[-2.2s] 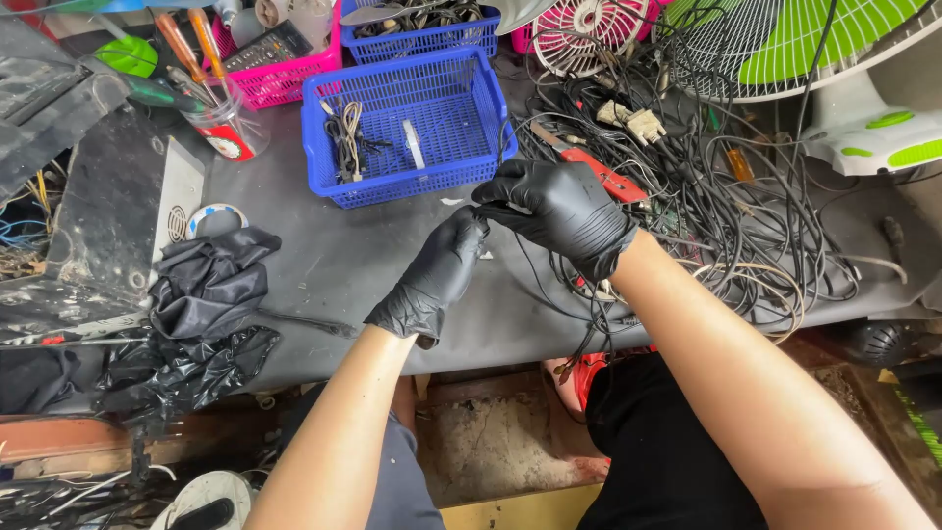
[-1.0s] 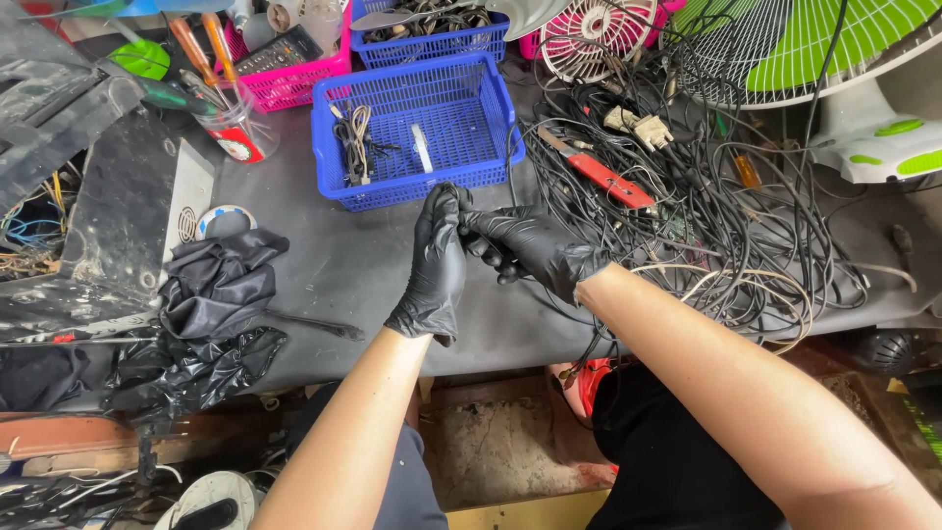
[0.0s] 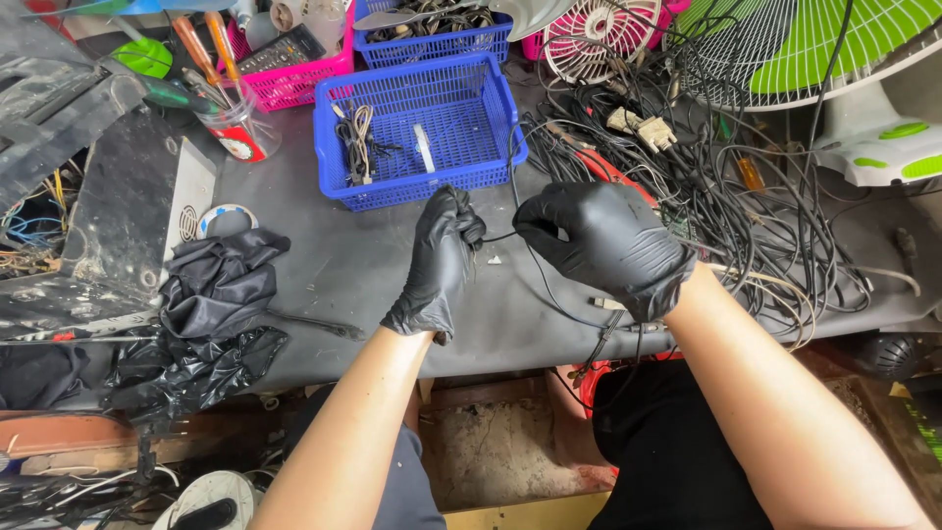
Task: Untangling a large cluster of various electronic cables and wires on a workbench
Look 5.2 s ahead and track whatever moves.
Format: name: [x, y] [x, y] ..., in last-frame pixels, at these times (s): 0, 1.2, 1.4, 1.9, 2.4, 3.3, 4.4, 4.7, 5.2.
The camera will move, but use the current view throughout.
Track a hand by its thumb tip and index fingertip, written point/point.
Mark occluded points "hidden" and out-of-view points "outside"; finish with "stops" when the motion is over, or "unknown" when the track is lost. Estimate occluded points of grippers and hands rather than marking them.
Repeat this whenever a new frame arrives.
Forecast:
thin black cable: [496, 237] [480, 215] [501, 202] [512, 218] [526, 198] [514, 206] [521, 200] [555, 225] [517, 200]
left hand: [455, 191]/[453, 211] [434, 207]/[440, 211] [480, 213]/[484, 227] [465, 210]/[448, 233] [448, 206]/[424, 231] [499, 201]/[499, 188] [454, 203]/[457, 210] [511, 237]/[504, 249] [508, 206]/[515, 217]
right hand: [525, 228]/[526, 223] [529, 189]/[526, 183] [526, 181]/[521, 176] [567, 240]/[548, 209] [638, 181]/[633, 177] [605, 139]/[605, 139] [633, 119]/[651, 133] [632, 141]/[646, 137] [529, 206]/[520, 201]

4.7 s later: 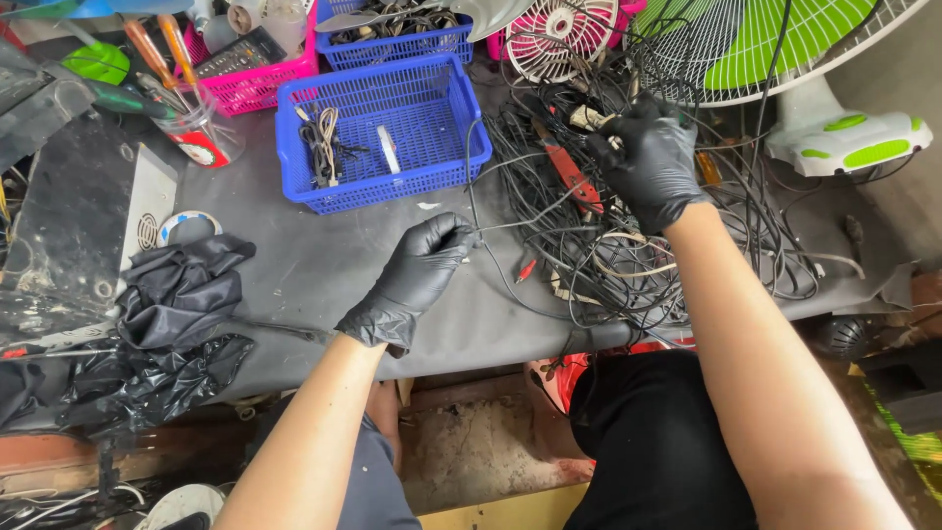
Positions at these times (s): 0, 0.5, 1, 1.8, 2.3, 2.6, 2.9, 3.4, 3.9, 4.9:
thin black cable: [518, 224] [475, 200] [458, 189] [418, 173] [411, 177] [419, 176] [427, 154] [415, 177] [440, 184] [463, 144]
left hand: [474, 237]/[467, 249] [467, 206]/[475, 216] [471, 218]/[467, 204] [411, 177]/[401, 165] [408, 164]/[407, 150] [401, 153]/[401, 143] [406, 130]/[414, 115] [385, 164]/[389, 154] [437, 196]/[445, 195] [403, 187]/[410, 176]
right hand: [590, 140]/[604, 136] [486, 205]/[477, 200] [472, 171]/[462, 170] [432, 191]/[420, 189] [435, 187]/[421, 188] [440, 181]/[431, 198] [439, 158]/[441, 173] [430, 179]/[426, 184] [437, 171]/[431, 170] [527, 121]/[528, 118]

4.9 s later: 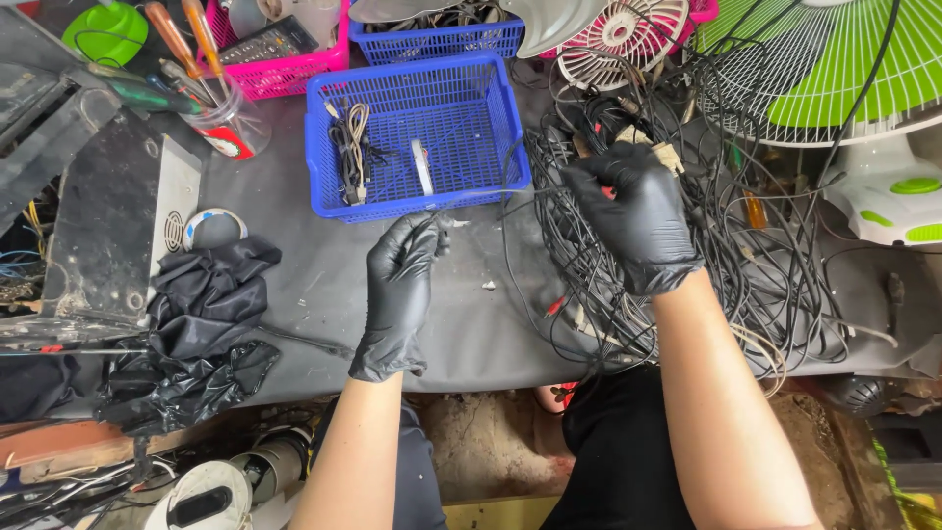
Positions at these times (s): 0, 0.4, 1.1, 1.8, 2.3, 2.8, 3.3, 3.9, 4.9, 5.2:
thin black cable: [500, 193] [471, 220] [477, 234] [457, 234] [456, 236] [446, 248] [455, 225] [475, 242] [474, 255] [480, 247]
left hand: [434, 232]/[443, 223] [465, 236]/[471, 231] [478, 255]/[474, 237] [465, 229]/[454, 215] [451, 222]/[448, 202] [431, 226]/[427, 215] [459, 227]/[450, 213] [469, 252]/[473, 242] [465, 257]/[471, 273] [468, 247]/[480, 264]
right hand: [571, 173]/[572, 169] [490, 215]/[477, 211] [486, 228]/[495, 214] [463, 232]/[459, 220] [467, 244]/[464, 236] [459, 261]/[446, 248] [466, 245]/[455, 242] [485, 244]/[473, 235] [479, 263]/[472, 256] [490, 236]/[477, 231]

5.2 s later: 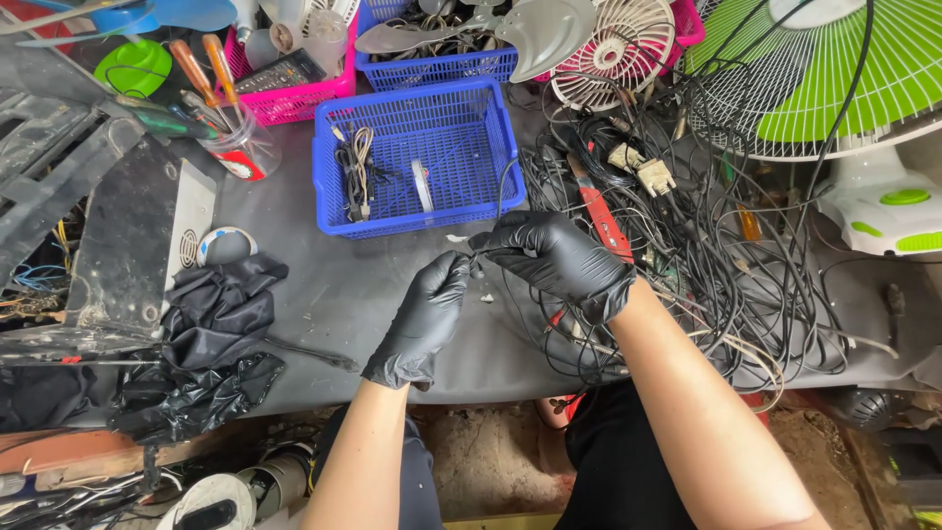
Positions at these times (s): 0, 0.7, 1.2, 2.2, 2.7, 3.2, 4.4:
thin black cable: [475, 258] [457, 227] [450, 251] [449, 257] [447, 254] [476, 254] [468, 258]
left hand: [465, 258]/[477, 274] [447, 238]/[458, 247] [440, 238]/[442, 224] [443, 227]/[452, 222] [438, 223]/[445, 229] [477, 261]/[484, 273] [457, 283]/[480, 267]
right hand: [485, 246]/[472, 242] [459, 231]/[459, 229] [447, 249]/[458, 239] [446, 251]/[452, 266] [465, 271]/[459, 262] [481, 261]/[476, 240] [476, 250]/[469, 244]

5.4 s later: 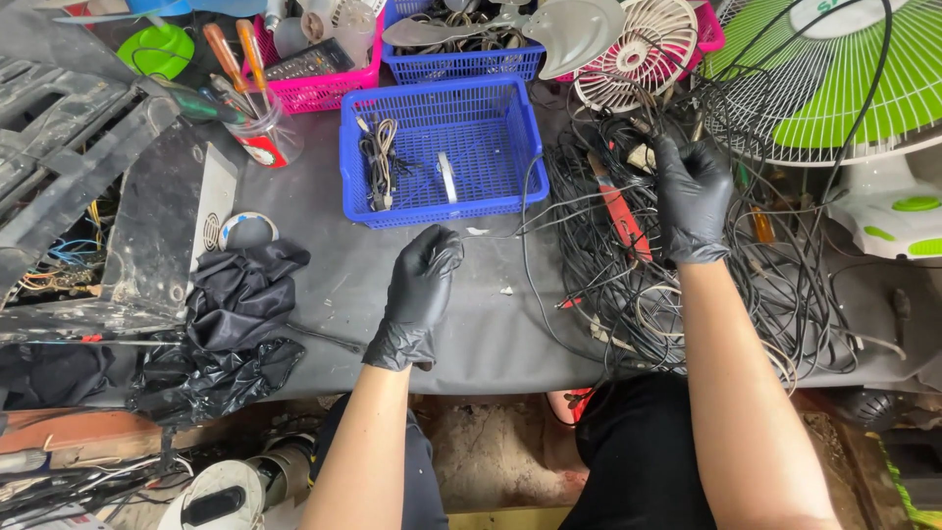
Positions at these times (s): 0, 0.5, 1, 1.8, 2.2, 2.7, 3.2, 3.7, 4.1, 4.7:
thin black cable: [530, 225] [489, 246] [500, 250] [476, 231] [477, 237] [469, 248] [476, 248] [475, 245] [471, 257] [463, 248]
left hand: [455, 240]/[457, 249] [486, 252]/[491, 260] [506, 266]/[507, 250] [481, 237]/[470, 225] [479, 232]/[466, 209] [464, 228]/[455, 210] [460, 227]/[464, 216] [464, 223]/[479, 213] [459, 233]/[466, 226] [445, 226]/[454, 226]
right hand: [668, 142]/[670, 166] [498, 251]/[473, 232] [520, 206]/[511, 206] [481, 251]/[477, 249] [483, 253]/[477, 271] [488, 252]/[473, 275] [480, 260]/[472, 255] [482, 257]/[476, 263] [474, 273]/[469, 274] [479, 265]/[472, 255]

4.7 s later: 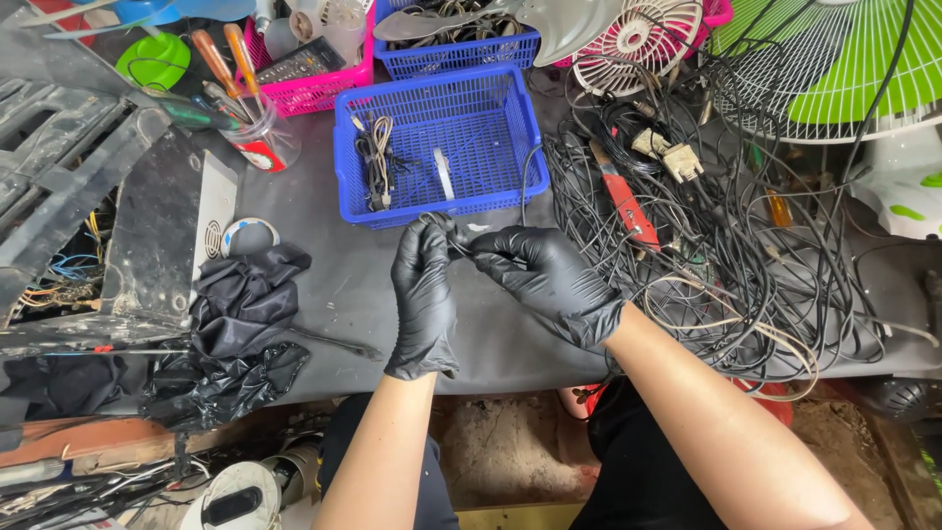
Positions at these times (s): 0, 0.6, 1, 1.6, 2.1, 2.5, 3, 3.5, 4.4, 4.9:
thin black cable: [456, 244] [484, 252] [486, 252] [495, 260] [488, 228] [481, 231] [471, 242] [458, 252] [488, 239] [491, 254]
left hand: [438, 223]/[447, 222] [462, 261]/[473, 267] [475, 270]/[485, 271] [492, 273]/[497, 270] [475, 259]/[490, 268] [471, 255]/[484, 252] [458, 245]/[470, 218] [447, 243]/[447, 231] [477, 249]/[488, 255] [491, 261]/[502, 261]
right hand: [472, 262]/[465, 252] [502, 256]/[498, 245] [494, 256]/[490, 243] [492, 256]/[489, 247] [500, 212]/[496, 209] [502, 237]/[494, 241] [478, 248]/[487, 259] [470, 262]/[474, 263] [491, 249]/[488, 226] [499, 255]/[492, 236]

